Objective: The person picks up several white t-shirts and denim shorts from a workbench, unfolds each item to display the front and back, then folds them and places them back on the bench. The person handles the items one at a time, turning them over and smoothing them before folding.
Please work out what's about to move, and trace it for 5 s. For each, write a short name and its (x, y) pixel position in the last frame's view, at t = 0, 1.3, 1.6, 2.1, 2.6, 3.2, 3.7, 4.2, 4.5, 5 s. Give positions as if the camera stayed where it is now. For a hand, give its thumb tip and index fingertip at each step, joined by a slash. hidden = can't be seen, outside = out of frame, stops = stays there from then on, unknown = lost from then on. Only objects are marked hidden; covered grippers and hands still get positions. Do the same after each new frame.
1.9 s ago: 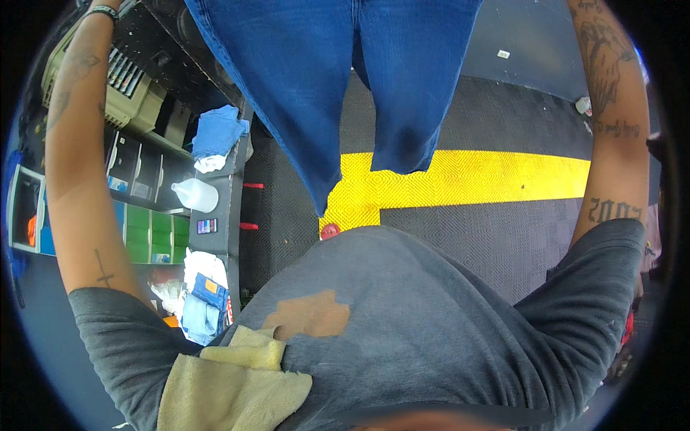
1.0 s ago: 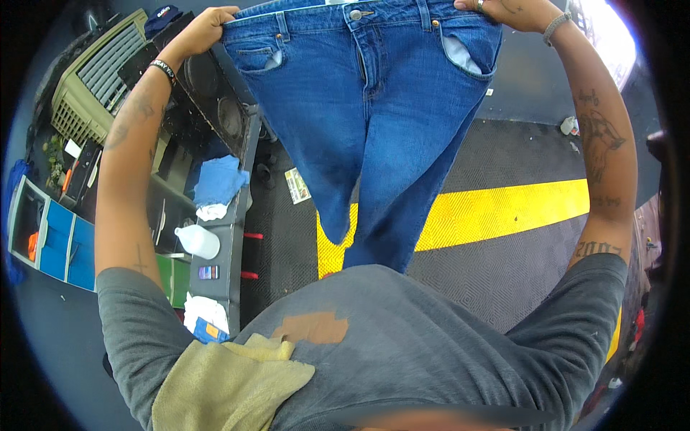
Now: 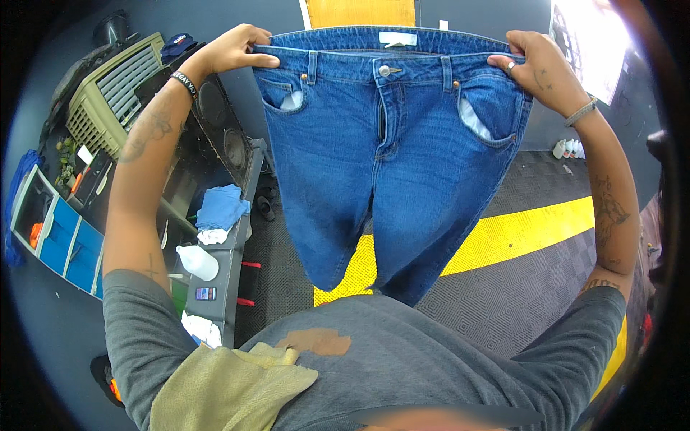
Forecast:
dark blue jeans: (383, 151) (353, 146) (342, 160) (328, 228) (247, 318) (209, 322) (220, 226) (168, 296) (181, 307) (131, 355)
left hand: (273, 66)/(258, 60) (253, 26)/(240, 40) (246, 38)/(230, 60) (292, 123)/(297, 131) (220, 274)/(213, 254) (222, 340)/(220, 315) (253, 340)/(253, 339) (161, 366)/(162, 368) (197, 386)/(200, 389) (229, 404)/(234, 405)
right hand: (487, 60)/(522, 64) (482, 32)/(493, 26) (463, 35)/(471, 42) (288, 134)/(309, 154) (215, 294)/(214, 244) (180, 291)/(157, 268) unknown

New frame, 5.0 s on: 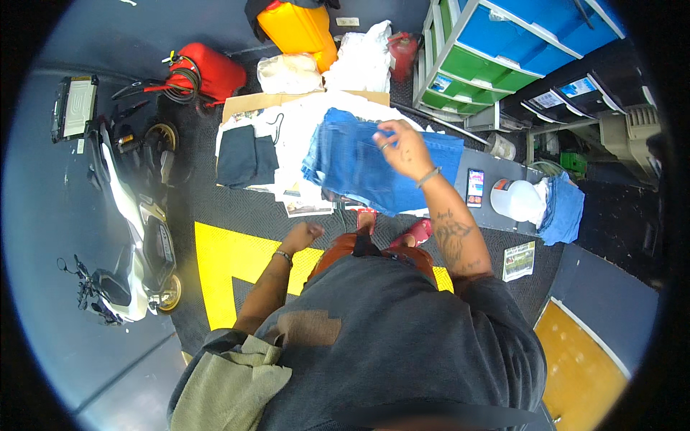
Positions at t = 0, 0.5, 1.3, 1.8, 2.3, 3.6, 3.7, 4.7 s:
dark blue jeans: (377, 167) (385, 161) (358, 135) (381, 149) (426, 160) (426, 160) (426, 160) hidden
light blue jeans: (562, 208) (562, 208) (562, 208) (562, 208) (562, 207) (507, 375) (505, 373) (465, 394)
left hand: (320, 232)/(320, 233) (340, 187)/(337, 180) (313, 158)/(308, 154) (354, 166)/(341, 147) (367, 187)/(362, 186) (505, 323)/(501, 318) (505, 326)/(502, 322) (490, 416)/(492, 415)
right hand: (378, 138)/(382, 129) (437, 182)/(450, 176) (322, 187)/(317, 169) (452, 264)/(454, 265) (541, 216)/(552, 213) (514, 423)/(520, 420) (506, 424)/(512, 422) outside/(485, 430)

